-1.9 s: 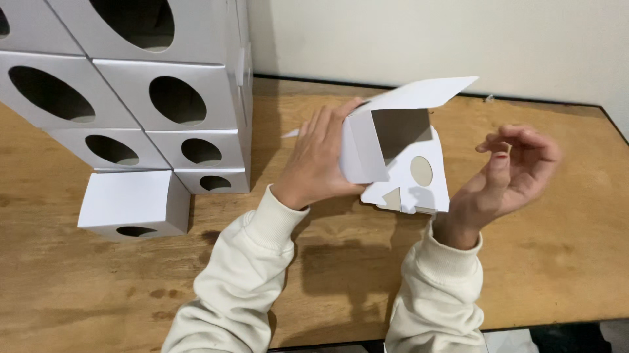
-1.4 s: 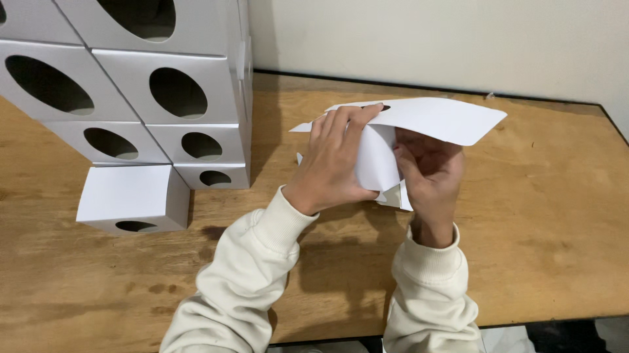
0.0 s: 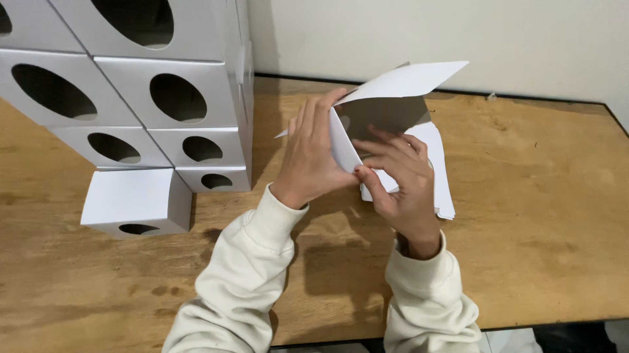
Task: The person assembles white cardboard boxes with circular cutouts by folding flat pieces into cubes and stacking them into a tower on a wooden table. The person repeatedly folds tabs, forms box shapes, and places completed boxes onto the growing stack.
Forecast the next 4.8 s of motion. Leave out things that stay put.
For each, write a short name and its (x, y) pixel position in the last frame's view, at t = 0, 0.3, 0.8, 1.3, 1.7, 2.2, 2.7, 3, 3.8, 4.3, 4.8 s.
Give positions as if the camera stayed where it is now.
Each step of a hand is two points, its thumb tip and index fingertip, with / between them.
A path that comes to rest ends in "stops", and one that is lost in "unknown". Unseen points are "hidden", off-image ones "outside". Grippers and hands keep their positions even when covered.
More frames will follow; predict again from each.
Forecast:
white cardboard box with oval cutout: (375, 132) (373, 140) (373, 142) (345, 192) (342, 175) (337, 190) (337, 184) (337, 196) (339, 183) (343, 181) (362, 199)
left hand: (366, 179)/(345, 94) (354, 203)/(347, 110) (336, 201)/(346, 119) (350, 136)/(345, 127) (327, 130)/(332, 120) (342, 139)/(349, 132) (346, 142)/(349, 136) (357, 155)/(358, 153) (340, 134)/(340, 132) (354, 187)/(364, 140) (357, 158)/(370, 156)
right hand: (358, 172)/(362, 174) (462, 134)/(465, 118) (432, 136)/(390, 119) (361, 163)/(349, 141) (406, 154)/(367, 130) (380, 167)/(346, 131) (364, 163)/(366, 178) (364, 167)/(364, 178) (366, 170)/(368, 172) (377, 184)/(378, 176) (393, 170)/(396, 151)

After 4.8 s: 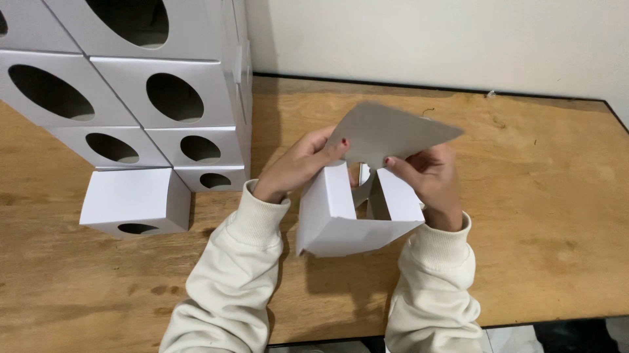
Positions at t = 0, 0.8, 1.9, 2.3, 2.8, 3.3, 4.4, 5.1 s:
white cardboard box with oval cutout: (360, 196) (360, 187) (359, 206) (364, 213) (358, 198) (353, 203) (364, 206) (364, 220)
left hand: (353, 155)/(367, 153) (364, 160)/(348, 177) (356, 173)/(352, 176) (352, 180)/(349, 183) (335, 168)/(332, 175) (357, 177)/(351, 178) (363, 149)/(372, 152) (368, 172)/(372, 182)
right hand: (391, 168)/(393, 148) (370, 183)/(391, 133) (364, 177)/(359, 174) (376, 183)/(370, 182) (386, 181)/(381, 175) (377, 177)/(368, 171) (405, 159)/(416, 133) (393, 175)/(395, 153)

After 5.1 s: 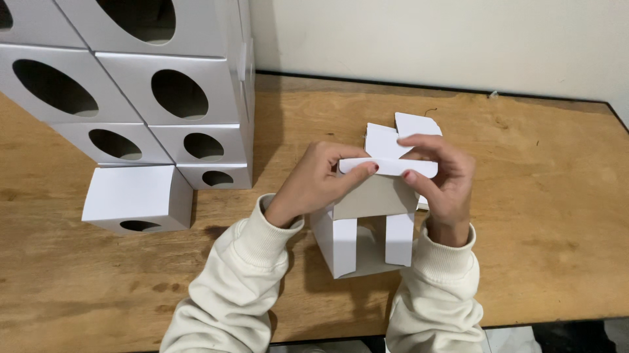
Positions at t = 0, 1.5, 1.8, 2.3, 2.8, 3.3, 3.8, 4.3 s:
white cardboard box with oval cutout: (370, 221) (412, 145) (393, 138) (376, 134) (366, 130) (384, 130) (380, 116) (381, 120)
left hand: (374, 172)/(378, 182) (393, 207)/(351, 105) (392, 195)/(354, 95) (395, 187)/(348, 91) (391, 186)/(343, 87) (390, 190)/(354, 101) (347, 129)/(338, 85) (325, 128)/(337, 87)
right hand: (399, 175)/(401, 153) (547, 147)/(554, 117) (487, 169)/(513, 135) (416, 179)/(412, 145) (370, 178)/(386, 130) (440, 140)/(445, 116) (405, 148)/(424, 126) (395, 154)/(406, 134)

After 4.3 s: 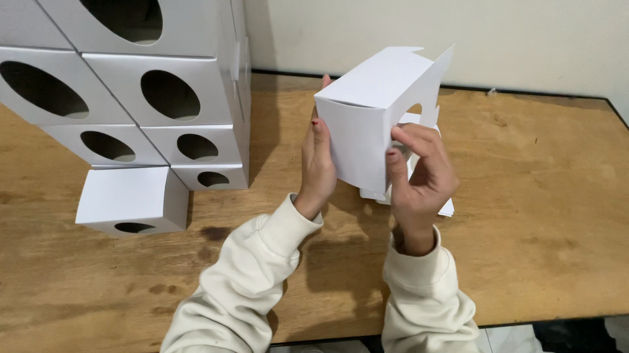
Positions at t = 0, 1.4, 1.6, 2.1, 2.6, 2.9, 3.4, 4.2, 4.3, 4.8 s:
white cardboard box with oval cutout: (374, 120) (365, 141) (369, 163) (329, 173) (327, 174) (326, 175) (328, 174) (325, 179) stops
left hand: (317, 128)/(329, 86) (328, 145)/(347, 96) (355, 151)/(354, 119) (329, 136)/(320, 150) (307, 146)/(315, 135) (318, 168)/(302, 146) (302, 156)/(300, 168) (313, 175)/(295, 182) (306, 173)/(293, 178) (295, 194)/(292, 203)
right hand: (388, 154)/(400, 134) (422, 148)/(416, 143) (402, 152)/(406, 158) (355, 144)/(360, 159) (332, 166)/(348, 160) (340, 160)/(354, 158) (354, 157)/(361, 174) (350, 184)/(364, 201) (352, 184)/(365, 197) (359, 200)/(365, 206)

